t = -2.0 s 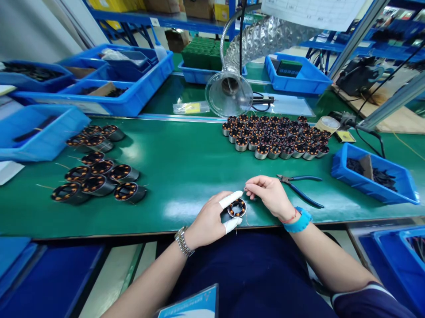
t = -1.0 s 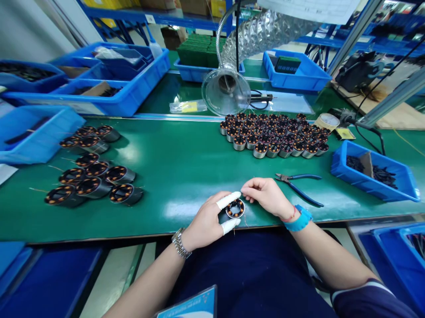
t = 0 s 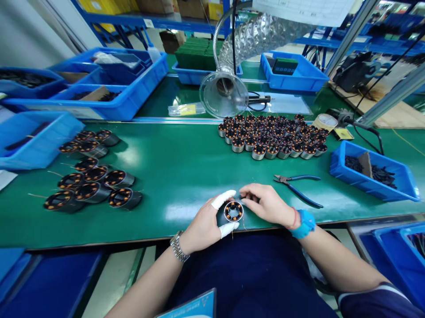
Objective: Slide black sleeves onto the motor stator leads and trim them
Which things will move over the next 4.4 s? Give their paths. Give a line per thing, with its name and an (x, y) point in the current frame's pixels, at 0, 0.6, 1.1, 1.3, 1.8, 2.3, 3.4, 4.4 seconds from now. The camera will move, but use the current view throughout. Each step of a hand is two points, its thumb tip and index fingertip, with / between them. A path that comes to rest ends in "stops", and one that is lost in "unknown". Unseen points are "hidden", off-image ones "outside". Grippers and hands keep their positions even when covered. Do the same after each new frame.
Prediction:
motor stator with copper windings: (232, 212) (233, 213) (231, 223) (230, 223) (230, 216) (228, 208) (233, 208) (232, 208)
left hand: (235, 222)/(236, 193) (238, 224)/(238, 200) (239, 239)/(239, 209) (239, 241)/(239, 210) (236, 225)/(240, 206) (223, 217)/(227, 196) (220, 208)/(221, 200) (224, 219)/(224, 210)
right hand: (242, 198)/(238, 198) (237, 200)/(241, 204) (247, 213)/(241, 212) (245, 215)/(242, 217) (243, 210)/(239, 216) (244, 222)/(238, 198) (226, 219)/(234, 204) (229, 221)/(231, 201)

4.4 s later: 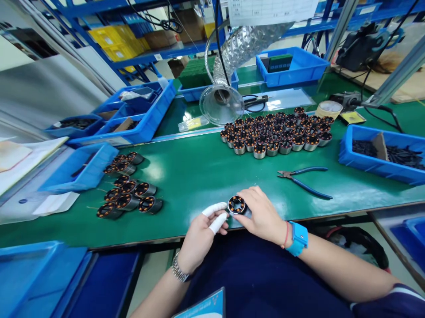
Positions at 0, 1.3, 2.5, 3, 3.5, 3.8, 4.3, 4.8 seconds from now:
blue-handled cutting pliers: (301, 179) (296, 177) (262, 193) (267, 188) (251, 194) (251, 194) (250, 194) (259, 194)
left hand: (230, 217)/(230, 209) (237, 214)/(235, 194) (243, 191)/(242, 189) (242, 195)/(240, 187) (234, 192)/(234, 192) (234, 192)/(234, 192) (235, 192)/(234, 192) (230, 200)/(228, 198)
right hand: (235, 218)/(235, 200) (302, 187)/(308, 166) (269, 205)/(270, 189) (275, 199)/(276, 183) (262, 205)/(263, 187) (261, 204)/(262, 187) (261, 204)/(262, 188) (268, 206)/(268, 187)

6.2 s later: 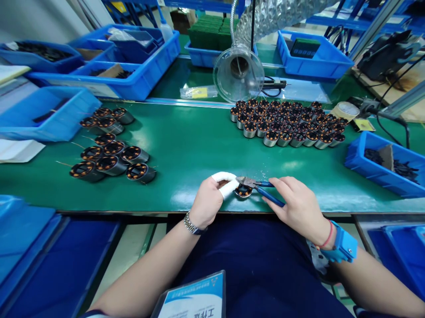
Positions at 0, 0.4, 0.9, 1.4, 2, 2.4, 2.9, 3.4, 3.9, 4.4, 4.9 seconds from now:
motor stator with copper windings: (243, 191) (243, 188) (242, 179) (228, 144) (229, 124) (250, 143) (260, 138) stops
motor stator with copper windings: (141, 173) (141, 173) (141, 173) (141, 173) (141, 173) (141, 173) (141, 173) (152, 176) (219, 186) (229, 188) (241, 194)
blue-handled cutting pliers: (259, 186) (280, 186) (299, 180) (311, 166) (312, 165) (316, 172) (324, 174) stops
left hand: (240, 182)/(238, 181) (248, 201)/(242, 178) (235, 187)/(250, 188) (238, 153)/(230, 139) (239, 130)/(228, 120) (257, 151)/(249, 137) (255, 159)/(245, 140) (171, 181)/(157, 172) (225, 197)/(221, 185) (235, 197)/(230, 173) (247, 204)/(249, 179)
right hand: (266, 199)/(269, 182) (287, 195)/(288, 177) (303, 191)/(304, 172) (308, 179)/(314, 165) (309, 177)/(315, 164) (310, 184)/(314, 168) (308, 183)/(314, 167) (384, 157)/(383, 155) (374, 154)/(366, 153) (370, 148)/(370, 148) (379, 141)/(375, 140)

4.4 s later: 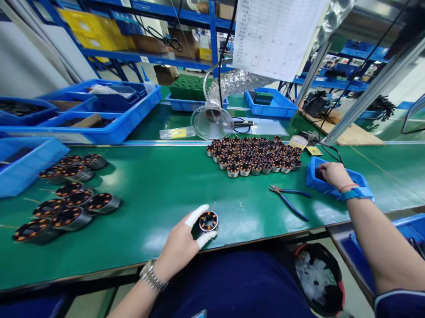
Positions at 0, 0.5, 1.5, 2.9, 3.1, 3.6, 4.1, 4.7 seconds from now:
motor stator with copper windings: (207, 223) (218, 226) (223, 228) (223, 228) (222, 228) (223, 228) (221, 232) (222, 228)
small black sleeve: hidden (320, 164) (229, 207) (229, 209) hidden hidden hidden hidden
left hand: (213, 230)/(207, 206) (225, 236)/(225, 210) (230, 239)/(232, 212) (230, 240)/(232, 214) (230, 240)/(231, 214) (228, 239)/(224, 212) (228, 247)/(227, 220) (227, 238)/(228, 216)
right hand: (319, 168)/(319, 168) (320, 164)/(319, 163) (231, 203)/(231, 205) (232, 211)/(228, 213) (231, 216)/(230, 219) (227, 214)/(226, 218) (233, 216)/(230, 212) (232, 219)/(235, 224)

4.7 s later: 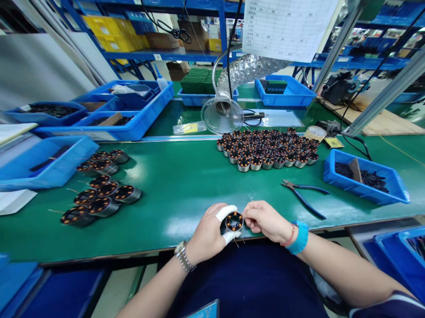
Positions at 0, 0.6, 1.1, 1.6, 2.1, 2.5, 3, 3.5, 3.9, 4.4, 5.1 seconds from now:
blue-handled cutting pliers: (302, 193) (302, 193) (302, 193) (302, 193) (302, 193) (302, 193) (302, 193) (302, 193) (297, 190) (260, 203) (253, 202)
left hand: (238, 232)/(239, 211) (235, 233)/(239, 206) (225, 216)/(223, 217) (216, 217)/(216, 211) (211, 201)/(210, 201) (223, 228)/(226, 221) (218, 211)/(219, 211) (232, 229)/(222, 205) (234, 220)/(230, 198) (238, 200)/(236, 201) (238, 200)/(237, 201)
right hand: (243, 214)/(246, 219) (245, 230)/(236, 215) (231, 229)/(226, 208) (229, 230)/(232, 211) (228, 225)/(232, 212) (232, 230)/(233, 207) (229, 225)/(234, 212) (271, 204)/(277, 186) (297, 198)/(304, 183) (264, 213)/(265, 196) (257, 213)/(258, 197)

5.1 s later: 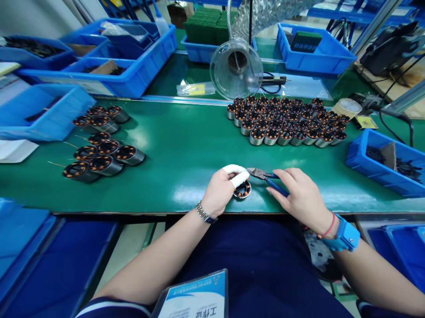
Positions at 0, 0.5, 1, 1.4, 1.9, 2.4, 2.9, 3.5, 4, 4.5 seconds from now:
motor stator with copper windings: (242, 190) (242, 190) (241, 190) (241, 190) (241, 190) (241, 190) (241, 191) (241, 189) (235, 187) (238, 182)
blue-handled cutting pliers: (267, 178) (276, 174) (260, 183) (257, 182) (259, 181) (268, 186) (258, 190) (269, 183) (295, 180) (308, 183)
left hand: (250, 174)/(249, 175) (251, 178)/(247, 172) (242, 176)/(241, 177) (241, 177)/(240, 177) (243, 178)/(241, 175) (237, 184)/(235, 183) (239, 184)/(238, 184) (244, 194)/(234, 175) (233, 191)/(247, 183) (233, 186)/(249, 180)
right hand: (270, 190)/(272, 174) (276, 187)/(278, 171) (264, 193)/(267, 175) (262, 193)/(264, 175) (264, 192)/(266, 175) (271, 195)/(274, 177) (263, 199)/(263, 180) (272, 194)/(274, 176) (296, 189)/(295, 173) (307, 189)/(303, 174)

